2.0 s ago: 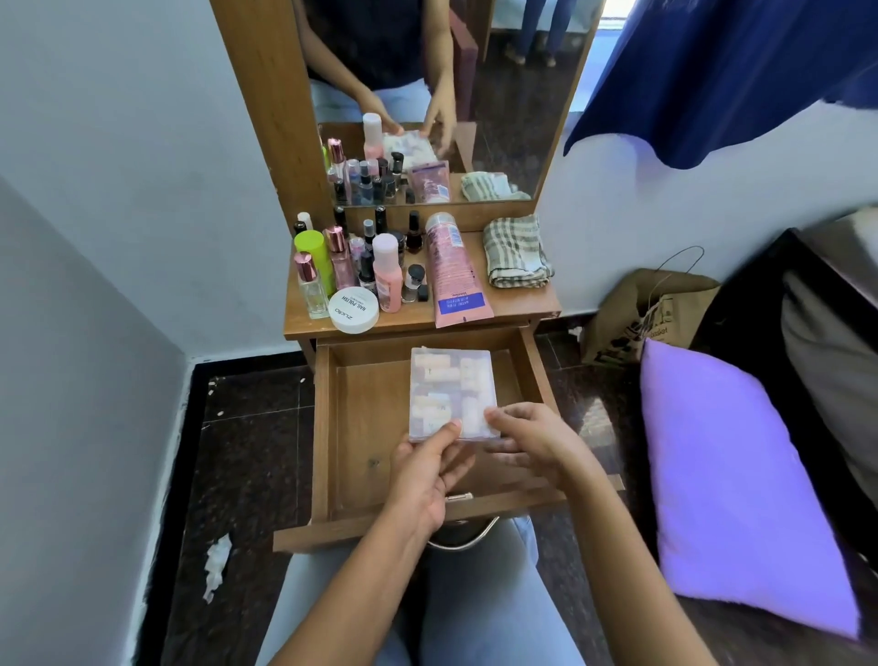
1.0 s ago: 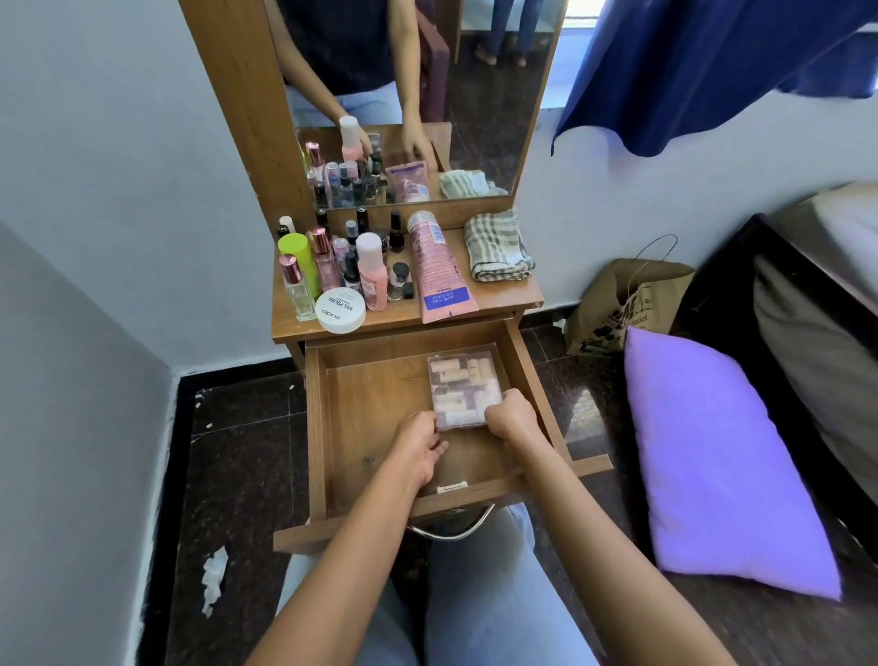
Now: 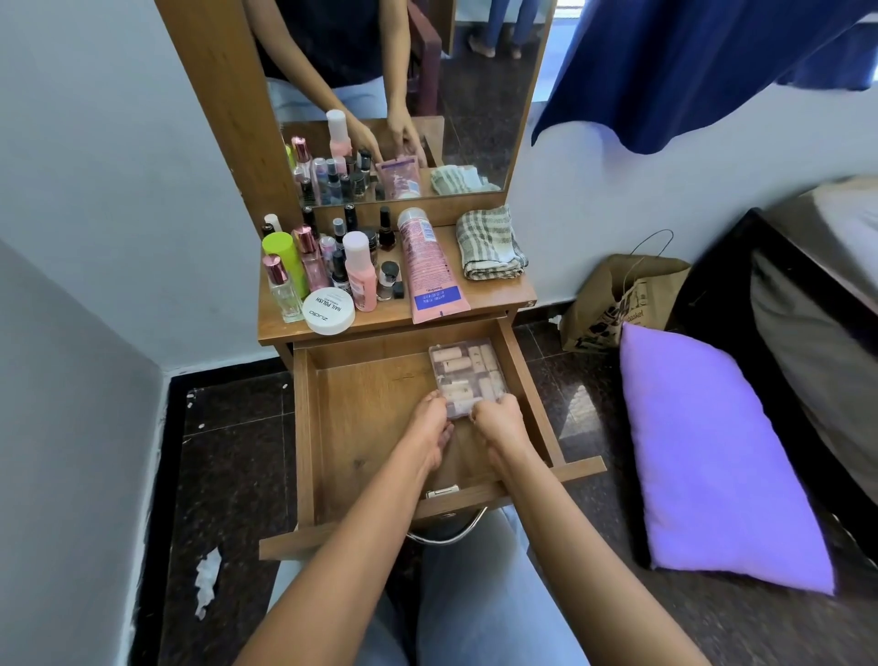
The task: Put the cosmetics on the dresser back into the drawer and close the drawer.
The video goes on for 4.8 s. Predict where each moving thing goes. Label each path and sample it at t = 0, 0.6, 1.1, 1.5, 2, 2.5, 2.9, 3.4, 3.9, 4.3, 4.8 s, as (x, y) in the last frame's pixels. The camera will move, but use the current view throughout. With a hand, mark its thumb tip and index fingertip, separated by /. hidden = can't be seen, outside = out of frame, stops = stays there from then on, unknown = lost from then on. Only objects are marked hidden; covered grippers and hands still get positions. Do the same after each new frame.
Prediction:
gray nail polish with wide black cap: (387, 279) (387, 279) (387, 279) (387, 279) (409, 285) (351, 376) (325, 368) (321, 365) (326, 371) (321, 368) (320, 385)
left hand: (442, 398)/(448, 387) (384, 408)/(384, 398) (371, 429)/(373, 418) (368, 428)/(370, 418) (361, 424)/(362, 412) (301, 419)/(289, 399) (310, 423)/(297, 403) stops
right hand: (473, 411)/(486, 396) (464, 334)/(468, 346) (464, 299)/(484, 303) (395, 278)/(381, 251) (423, 280)/(425, 276) (355, 378)/(350, 368) (332, 370)/(324, 355) (331, 376)/(321, 353) (338, 380)/(333, 361) (330, 376)/(322, 358) (324, 392)/(323, 380)

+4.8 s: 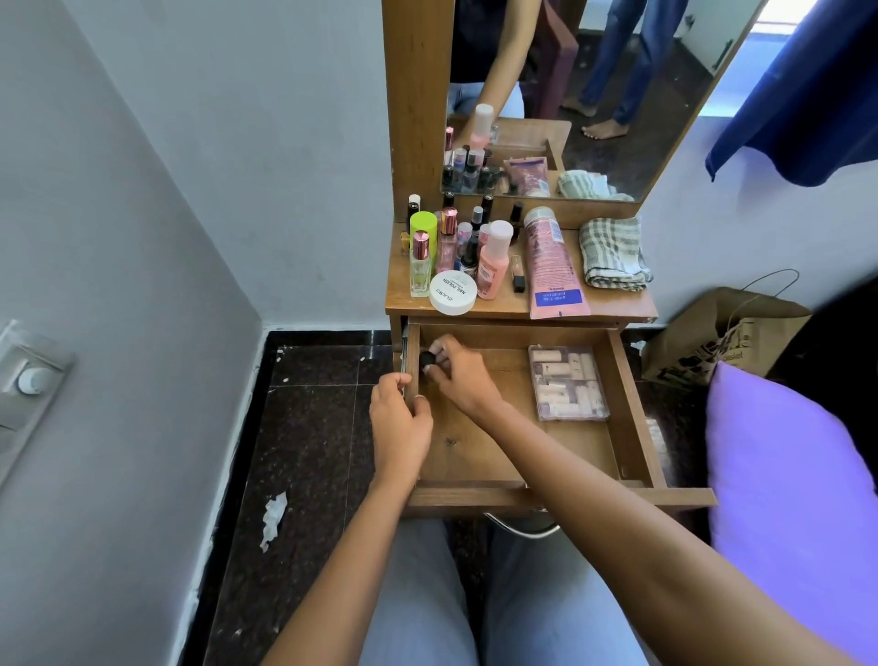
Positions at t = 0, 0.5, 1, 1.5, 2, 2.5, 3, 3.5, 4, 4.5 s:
beige square nail polish with black cap: (449, 200) (449, 200) (449, 200) (449, 200) (449, 200) (449, 200) (447, 206) (470, 139) (459, 347) (439, 346)
right hand: (430, 368)/(431, 357) (431, 380)/(429, 361) (446, 367)/(448, 351) (515, 174)/(510, 183) (492, 207)/(479, 200) (479, 191)/(471, 185) (455, 198)/(447, 195) (508, 95)/(495, 97) (471, 325)/(460, 320) (450, 339)/(444, 330)

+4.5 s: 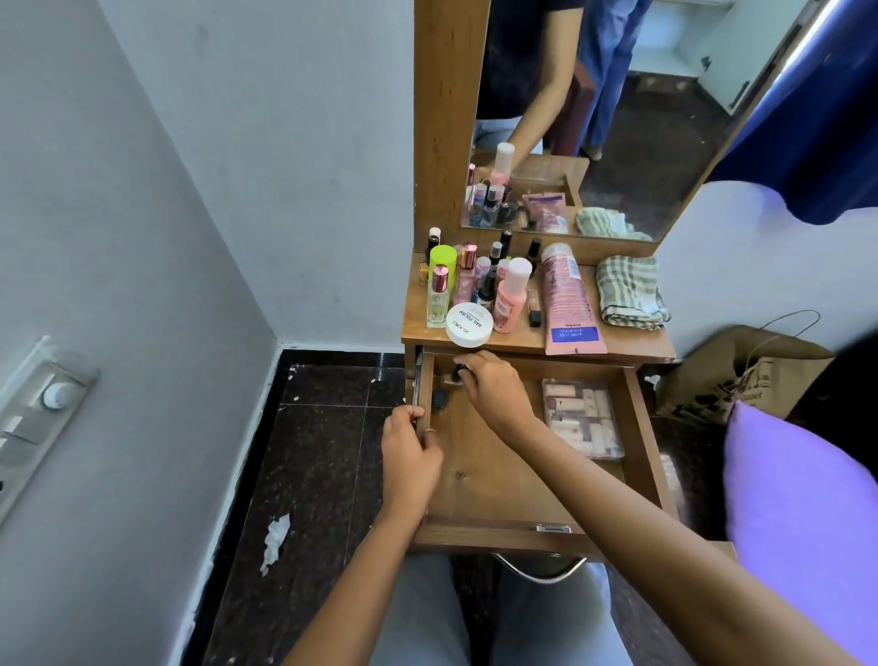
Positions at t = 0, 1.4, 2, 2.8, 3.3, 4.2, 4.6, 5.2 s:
dark nail polish with white cap: (435, 238) (435, 238) (435, 238) (436, 185) (489, 336) (467, 375) stops
right hand: (464, 370)/(458, 361) (453, 369)/(452, 354) (441, 203)/(441, 198) (449, 157)/(445, 154) (516, 314)/(506, 311) (473, 367)/(472, 362) (471, 374)/(466, 360) (436, 233)/(434, 220)

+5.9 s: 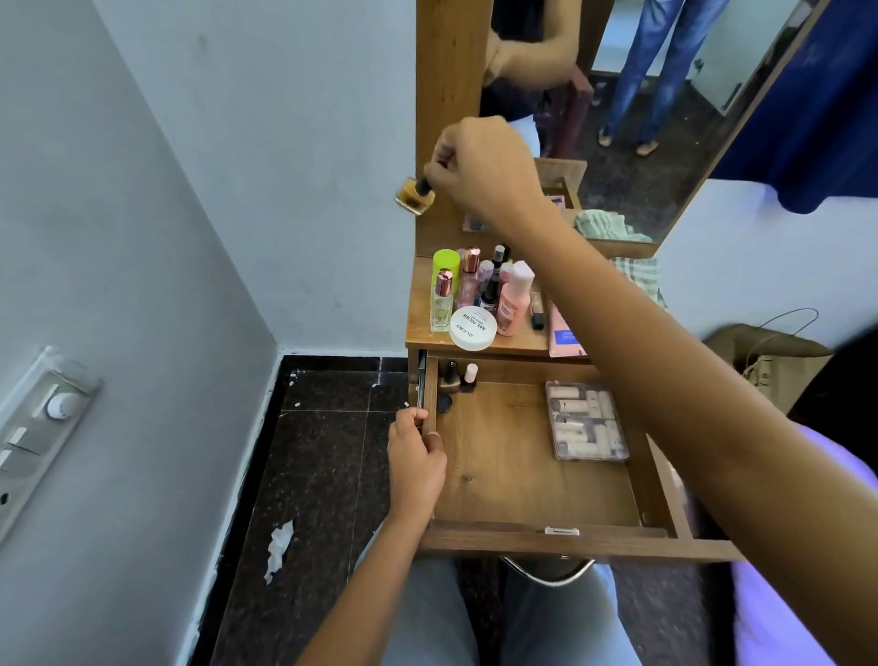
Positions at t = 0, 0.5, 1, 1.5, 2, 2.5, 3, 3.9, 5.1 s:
yellow nail polish with black cap: (416, 196) (476, 389) (464, 396) stops
green nail polish with black cap: (508, 248) (508, 248) (508, 248) (508, 248) (508, 248) (508, 248) (511, 247) (503, 402) (491, 385)
right hand: (439, 164)/(446, 171) (486, 362)/(499, 376) (470, 381)/(476, 385) (459, 376)/(465, 378) (468, 382)/(472, 367) (557, 220)/(538, 216) (528, 231)/(509, 225) (517, 390)/(500, 383) (500, 410)/(509, 404)

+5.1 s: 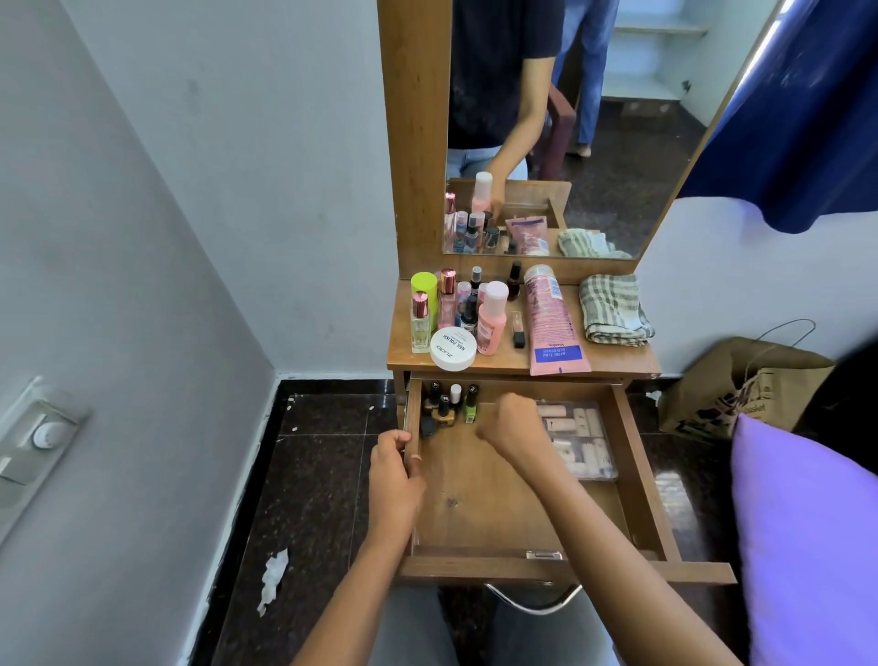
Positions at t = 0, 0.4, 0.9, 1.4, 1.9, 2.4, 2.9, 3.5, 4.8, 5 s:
dark maroon nail polish with black cap: (513, 284) (513, 284) (515, 284) (501, 397) (463, 431) (459, 425) stops
right hand: (482, 430)/(492, 423) (549, 256)/(544, 239) (531, 267)/(519, 264) (524, 379)/(519, 371) (472, 421)/(466, 417) (466, 419)/(457, 405) (464, 403)/(456, 393) (468, 409)/(456, 395) (477, 398)/(477, 378) (467, 410)/(475, 405)

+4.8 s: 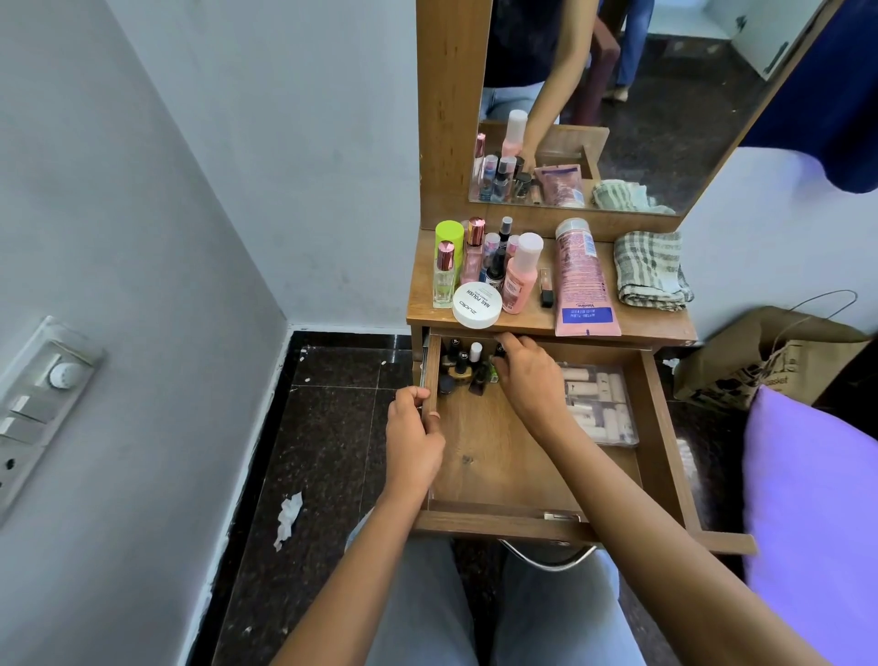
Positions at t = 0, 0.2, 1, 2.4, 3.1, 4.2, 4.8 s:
dark bottle with silver cap: (505, 229) (505, 229) (505, 229) (507, 222) (528, 231) (531, 220) (531, 220)
clear nail polish with wide black cap: hidden hidden hidden hidden hidden (514, 394) (467, 382)
right hand: (499, 357)/(500, 337) (488, 370)/(496, 364) (480, 361)/(490, 348) (524, 197)/(510, 199) (550, 221)/(521, 224) (508, 402)/(508, 392) (470, 390)/(463, 367)

